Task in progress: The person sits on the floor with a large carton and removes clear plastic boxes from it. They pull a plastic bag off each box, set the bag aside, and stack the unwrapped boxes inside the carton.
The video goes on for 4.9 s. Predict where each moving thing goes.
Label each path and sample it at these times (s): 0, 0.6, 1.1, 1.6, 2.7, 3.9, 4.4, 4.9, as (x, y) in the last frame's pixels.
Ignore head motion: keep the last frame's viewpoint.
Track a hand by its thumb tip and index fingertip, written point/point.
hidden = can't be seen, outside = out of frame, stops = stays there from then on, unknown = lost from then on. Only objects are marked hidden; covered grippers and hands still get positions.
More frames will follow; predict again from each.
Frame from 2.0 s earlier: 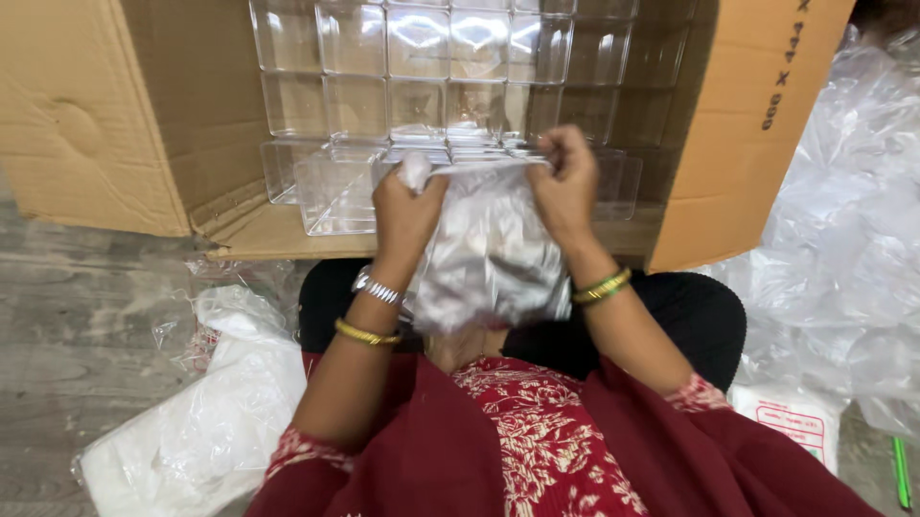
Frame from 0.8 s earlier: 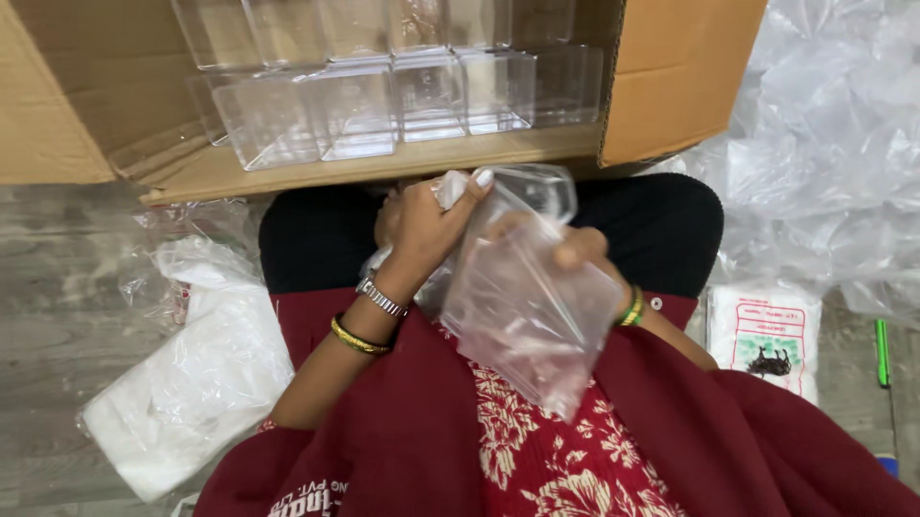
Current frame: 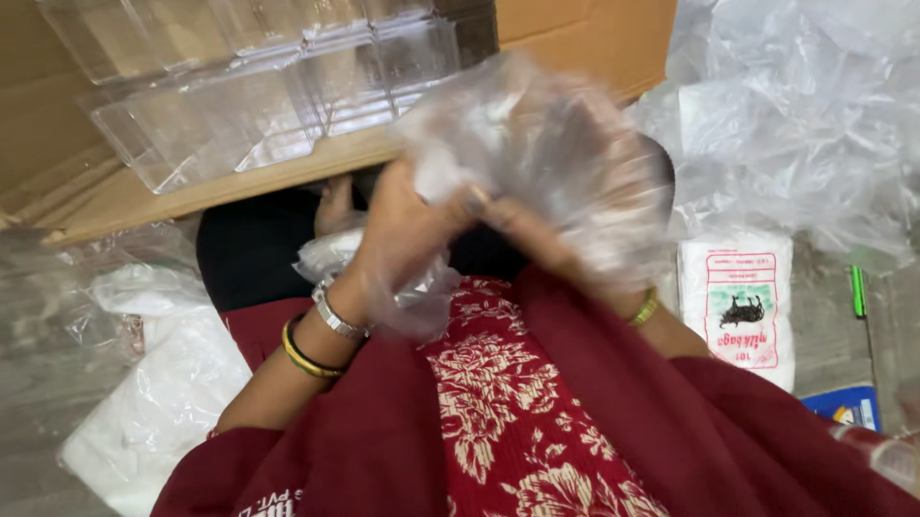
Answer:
bunch of clear plastic bags: (388, 280) (359, 264) (343, 289) (344, 284) (357, 298) (352, 293) (364, 240) (358, 216)
clear plastic box: (539, 165) (451, 223) (433, 226) (431, 229) (449, 242) (467, 280) hidden hidden
clear plastic bag: (532, 158) (444, 205) (428, 213) (427, 214) (445, 228) (469, 273) hidden hidden
left hand: (479, 187)/(481, 153) (396, 208)/(411, 183) (411, 255)/(385, 177) (414, 243)/(375, 179) (428, 265)/(408, 206) (426, 271)/(430, 233) (346, 172)/(334, 177) (319, 142)/(308, 146)
right hand: (498, 216)/(569, 87) (477, 288)/(438, 145) (453, 268)/(446, 154) (449, 269)/(433, 168) (480, 265)/(460, 187) (495, 305)/(470, 216) unknown

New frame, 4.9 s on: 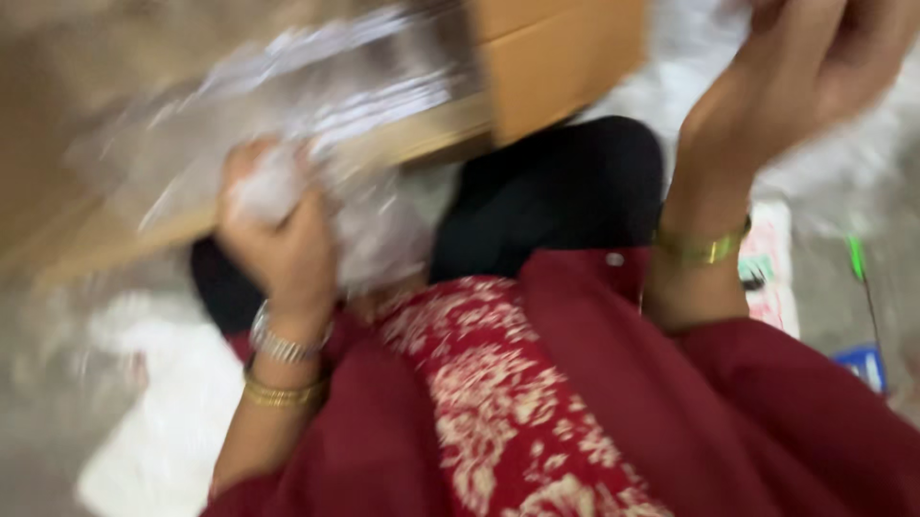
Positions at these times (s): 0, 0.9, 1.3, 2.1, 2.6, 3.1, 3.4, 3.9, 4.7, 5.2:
bunch of clear plastic bags: (359, 230) (301, 278) (306, 243) (297, 255) (384, 274) (367, 268) (403, 251) (370, 233) (281, 248) (259, 255)
clear plastic box: hidden (140, 169) (256, 136) (355, 204) (453, 220) (486, 301) hidden hidden hidden hidden
clear plastic bag: hidden (300, 212) (218, 80) (349, 211) (459, 235) (476, 311) hidden hidden hidden hidden
left hand: (311, 156)/(299, 162) (201, 243)/(231, 242) (217, 145)/(190, 136) (292, 190)/(279, 174) (369, 189)/(374, 198) (418, 183)/(409, 187) (400, 185)/(397, 150) (338, 170)/(314, 136) (204, 224)/(181, 220) (193, 221)/(186, 222)
right hand: (727, 65)/(715, 59) (328, 93)/(344, 128) (298, 88)/(285, 51) (394, 122)/(345, 124) (453, 161)/(410, 149) (520, 262)/(476, 218) (861, 59)/(898, 42) (713, 81)/(770, 42) (290, 144)/(279, 137) (264, 174)/(257, 147)

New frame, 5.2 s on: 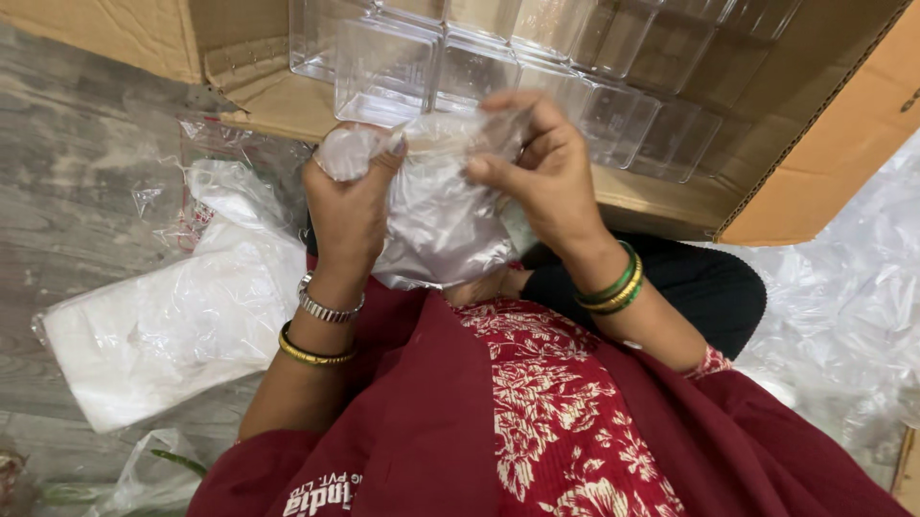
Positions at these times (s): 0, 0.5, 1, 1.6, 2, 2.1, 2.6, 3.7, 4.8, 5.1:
bunch of clear plastic bags: (431, 201) (400, 222) (398, 173) (519, 275) (486, 261) (468, 245) (495, 279) (486, 268) (549, 238) (552, 236)
clear plastic box: (385, 72) (385, 72) (399, 87) (641, 274) (618, 341) (594, 352) (563, 197) (598, 320) hidden hidden
clear plastic bag: (453, 165) (416, 167) (407, 123) (670, 281) (597, 354) (567, 359) (571, 181) (598, 313) hidden hidden
left hand: (398, 143)/(388, 140) (323, 109)/(333, 113) (336, 40)/(334, 57) (574, 190)/(569, 199) (585, 212)/(578, 206) (579, 209)/(571, 205) (562, 261)/(530, 164) (612, 295)/(609, 291) (573, 164)/(568, 155) (565, 187)/(568, 154)
right hand: (492, 146)/(496, 122) (509, 89)/(503, 86) (453, 57)/(446, 45) (614, 244)/(580, 216) (657, 314)/(606, 261) (660, 318)/(607, 256) (595, 251)/(637, 168) (633, 350)/(648, 281) (820, 249)/(906, 259) (852, 264)/(909, 264)

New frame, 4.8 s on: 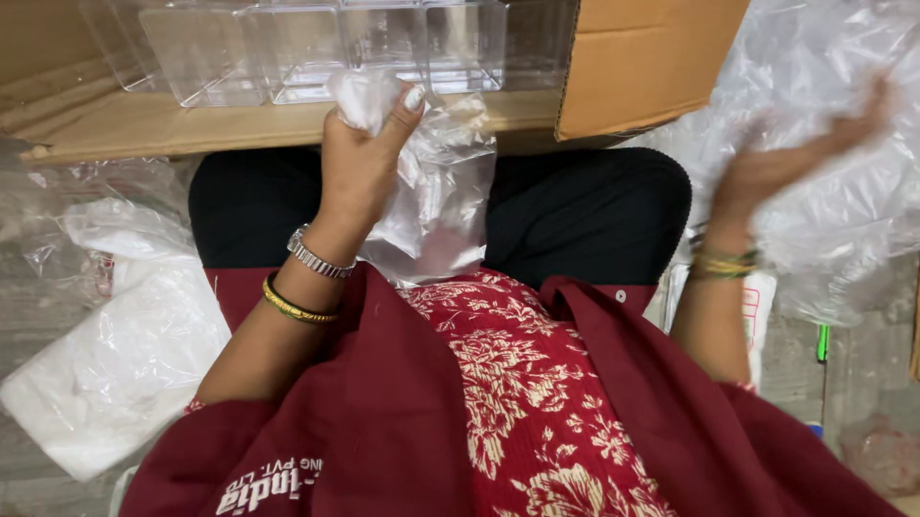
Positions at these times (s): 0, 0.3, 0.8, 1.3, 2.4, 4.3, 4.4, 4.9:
bunch of clear plastic bags: (431, 187) (438, 184) (454, 164) (459, 171) (468, 182) (495, 186) (485, 182) (475, 195)
large cardboard carton: (323, 65) (323, 65) (364, 64) (366, 48) stops
clear plastic box: (467, 46) (467, 46) (467, 46) (467, 46) (527, 56) hidden hidden hidden
clear plastic bag: hidden hidden hidden (483, 135) (526, 33) hidden hidden hidden
left hand: (422, 99)/(423, 92) (431, 128)/(426, 91) (450, 103)/(440, 73) (451, 105)/(439, 99) (481, 54)/(472, 53) (509, 117)/(503, 34) (488, 107)/(478, 46) (438, 94)/(451, 113)
right hand: (745, 114)/(843, 96) (786, 120)/(856, 100) (718, 65)/(715, 60) (520, 95)/(526, 84) (571, 41)/(565, 7) (600, 119)/(589, 87) (542, 116)/(547, 104) (615, 49)/(603, 67)

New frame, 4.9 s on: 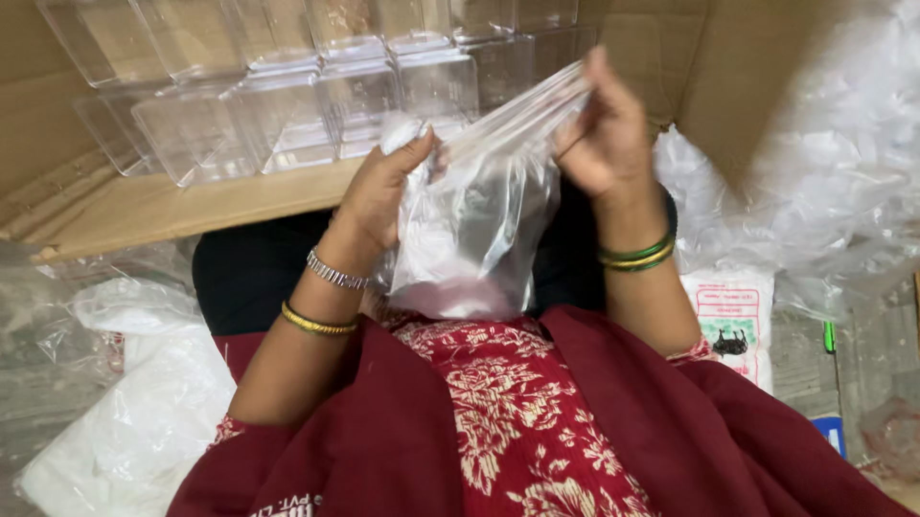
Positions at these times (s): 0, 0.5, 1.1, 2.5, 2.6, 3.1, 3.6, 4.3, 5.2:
bunch of clear plastic bags: (467, 230) (415, 210) (445, 242) (536, 94) (539, 96) (519, 119) (436, 191) (424, 231) (442, 229)
large cardboard carton: (345, 101) (345, 101) (345, 101) (346, 34) (338, 44) (345, 68) (326, 109) stops
clear plastic box: (438, 93) (441, 91) (513, 144) (694, 199) (694, 195) hidden hidden hidden hidden
clear plastic box: hidden hidden hidden hidden hidden hidden hidden (429, 90) (479, 135)
clear plastic bag: (496, 165) (447, 33) (506, 109) (683, 200) (683, 196) hidden hidden hidden hidden
clear plastic bag: hidden hidden hidden hidden hidden hidden hidden (435, 156) (474, 158)
left hand: (420, 139)/(434, 156) (393, 98)/(375, 80) (457, 124)/(468, 130) (693, 70)/(764, 1) (691, 64)/(691, 63) (685, 82)/(688, 68) (407, 130)/(394, 96) (360, 158)/(354, 155) (417, 103)/(431, 106)
right hand: (583, 77)/(574, 95) (460, 66)/(448, 48) (520, 127)/(491, 90) (738, 198)/(740, 187) (737, 201)/(738, 202) (722, 115)/(738, 107) (498, 133)/(494, 120) (501, 67)/(495, 73) (524, 77)/(525, 20)

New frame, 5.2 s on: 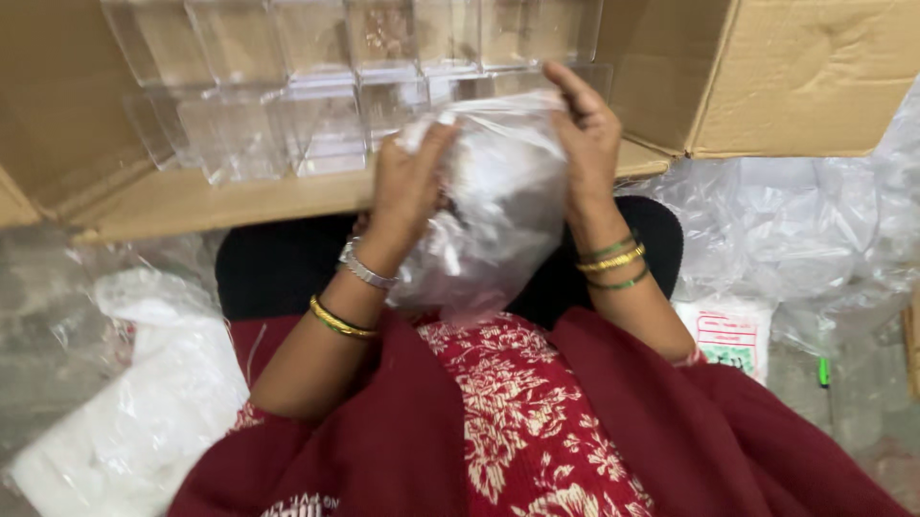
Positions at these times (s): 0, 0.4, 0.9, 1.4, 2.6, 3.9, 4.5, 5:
bunch of clear plastic bags: (460, 244) (449, 270) (465, 237) (442, 236) (387, 260) (396, 246) (460, 291) (457, 257)
clear plastic box: (503, 158) (604, 281) (778, 205) hidden hidden hidden hidden hidden
clear plastic box: hidden hidden hidden (368, 115) (368, 115) (420, 125) (617, 276) (781, 190)
clear plastic bag: (496, 180) (613, 288) (777, 201) hidden hidden hidden hidden hidden
clear plastic bag: hidden hidden hidden hidden (374, 219) (414, 93) (617, 283) (780, 189)
left hand: (449, 125)/(461, 128) (553, 188)/(550, 181) (476, 140)/(499, 119) (428, 139)/(463, 104) (274, 158)/(303, 164) (338, 141)/(339, 142) (515, 204)/(506, 197) (451, 176)/(435, 117)
right hand: (549, 109)/(554, 59) (572, 317)/(549, 278) (775, 222)/(800, 221) (729, 196)/(729, 204) (391, 152)/(393, 164) (470, 91)/(442, 60) (616, 264)/(598, 235) (794, 198)/(850, 202)

